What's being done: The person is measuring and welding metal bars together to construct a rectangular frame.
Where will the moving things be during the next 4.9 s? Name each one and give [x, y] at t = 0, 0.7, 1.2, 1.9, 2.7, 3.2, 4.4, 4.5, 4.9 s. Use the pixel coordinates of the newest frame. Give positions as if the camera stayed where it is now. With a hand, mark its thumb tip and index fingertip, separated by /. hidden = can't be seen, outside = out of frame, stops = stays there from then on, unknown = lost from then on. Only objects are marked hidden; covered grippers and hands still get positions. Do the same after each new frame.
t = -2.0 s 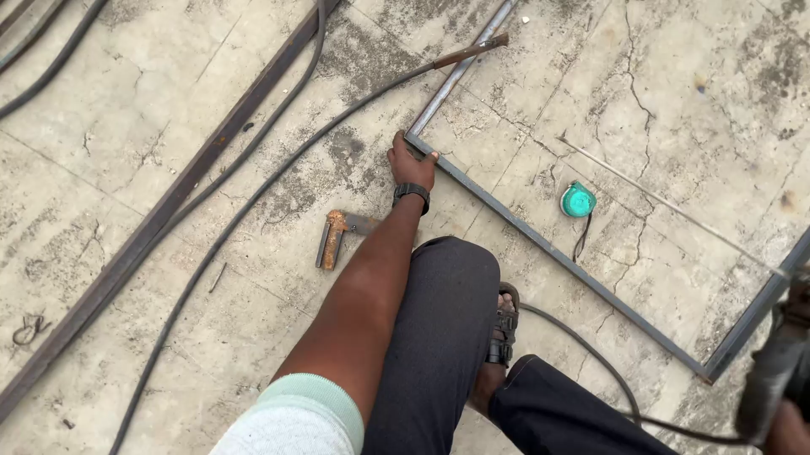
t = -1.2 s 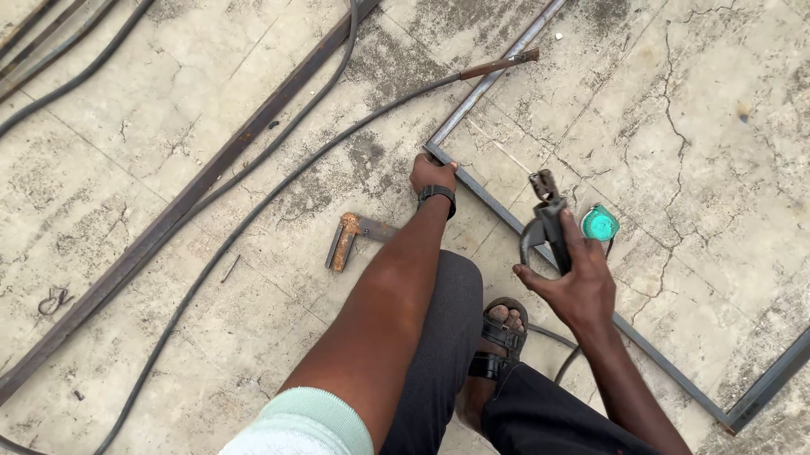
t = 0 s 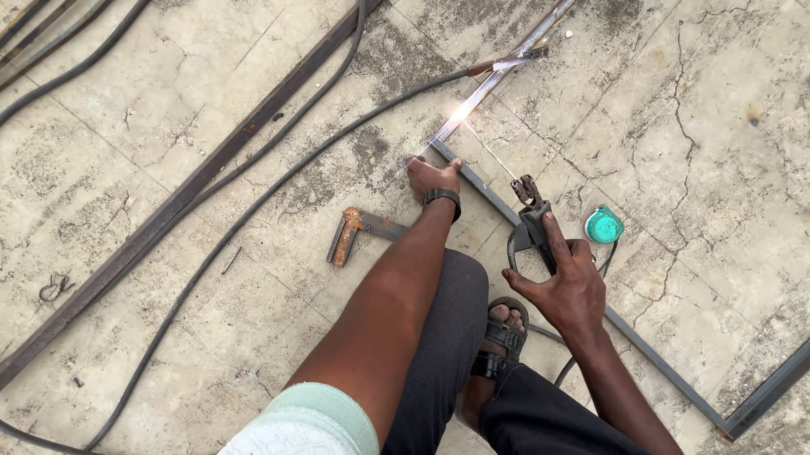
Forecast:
black welding electrode holder with rod: [538, 230] [575, 248] [569, 245] [574, 250] [574, 257] [571, 260] [584, 242] [578, 239] [572, 236]
right hand: [504, 281]/[547, 214] [542, 285]/[592, 225] [543, 278]/[583, 220] [563, 265]/[588, 221] [578, 259]/[584, 224] [578, 256]/[579, 225] [582, 252]/[597, 219] [577, 250]/[591, 215] [569, 247]/[581, 213]

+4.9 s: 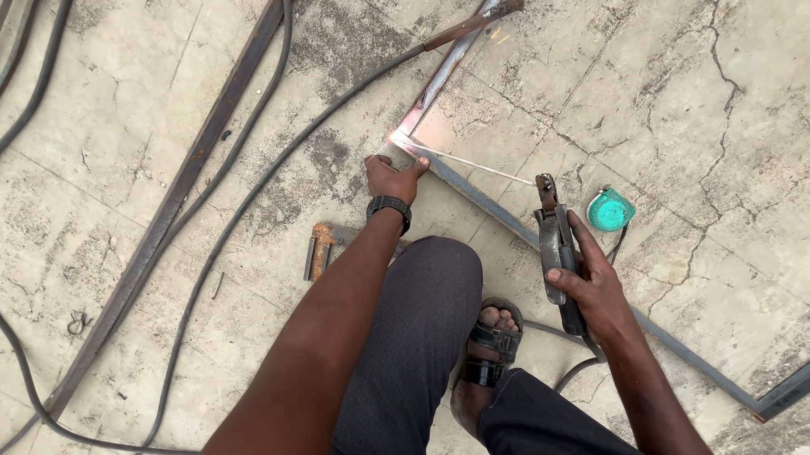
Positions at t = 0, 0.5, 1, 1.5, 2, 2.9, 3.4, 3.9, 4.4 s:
black welding electrode holder with rod: [558, 252] [548, 250] [574, 246] outside outside outside outside outside outside
teal tape measure: [609, 210] [609, 210] [609, 210] [609, 210] [609, 210] [609, 210] [609, 210] [629, 202] outside
left hand: [428, 161]/[387, 163] [426, 161]/[387, 162] [425, 160]/[387, 161] [430, 153]/[393, 150] [430, 155]/[386, 149] [415, 318]/[421, 299] [626, 404]/[667, 366] [627, 229]/[638, 190] outside/[719, 427]
right hand: [548, 275]/[572, 218] [545, 275]/[569, 218] [553, 280]/[602, 219] [735, 403]/[788, 410] outside outside outside outside outside

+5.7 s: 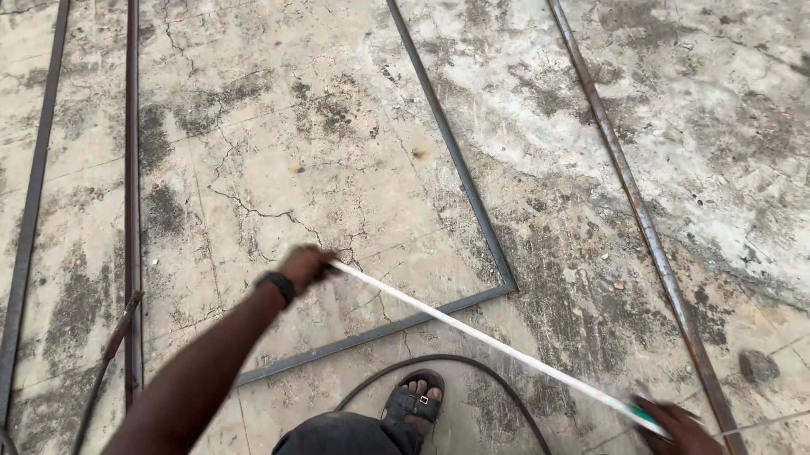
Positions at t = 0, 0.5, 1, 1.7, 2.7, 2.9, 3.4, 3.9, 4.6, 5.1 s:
teal tape measure: [649, 421] hidden hidden [488, 261] [480, 245] [496, 264] [556, 342] [539, 335] stops
left hand: [333, 251]/[334, 259] [302, 158]/[301, 161] [469, 303]/[466, 286] [397, 341]/[390, 327] [350, 364]/[342, 347] [343, 365]/[342, 348] [349, 353]/[345, 350] [346, 353]/[345, 346] stops

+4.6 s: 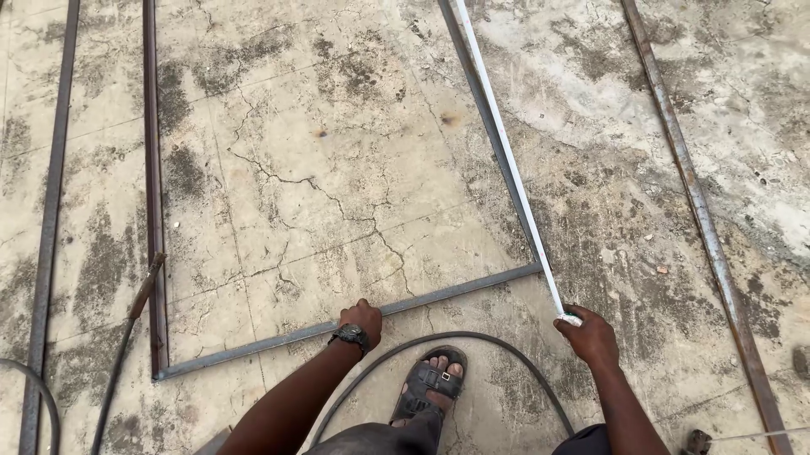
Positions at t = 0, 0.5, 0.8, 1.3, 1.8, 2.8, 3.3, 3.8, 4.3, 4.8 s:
teal tape measure: [571, 320] [569, 317] [564, 311] [555, 302] [562, 313] stops
right hand: [556, 324]/[565, 310] [554, 321]/[565, 307] [550, 315]/[561, 301] [542, 307]/[553, 293] [549, 314]/[559, 301] stops

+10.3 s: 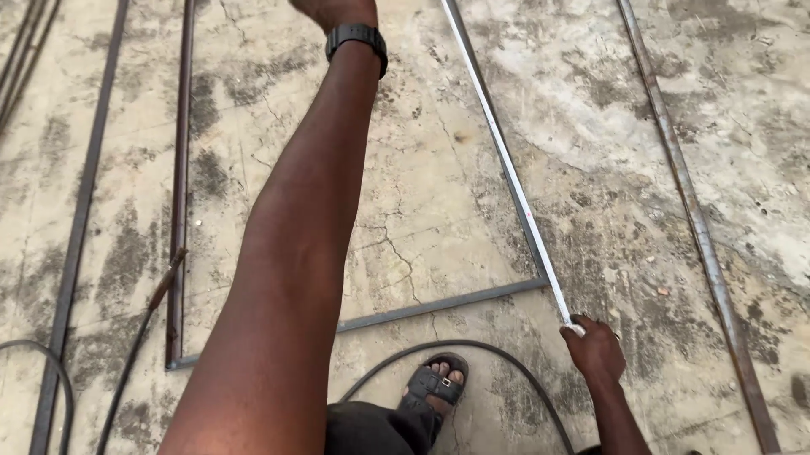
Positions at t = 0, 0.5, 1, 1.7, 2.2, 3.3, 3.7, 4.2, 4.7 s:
teal tape measure: [576, 329] [577, 329] [565, 319] [584, 331] [586, 336] [579, 337] [576, 336] [576, 336] [613, 324]
right hand: [565, 334]/[576, 321] [564, 330]/[574, 317] [555, 323]/[566, 309] [571, 333]/[580, 323] [573, 337]/[581, 327] [568, 341]/[575, 331] [565, 341]/[572, 332] [563, 341]/[572, 332] [601, 328]/[607, 316]

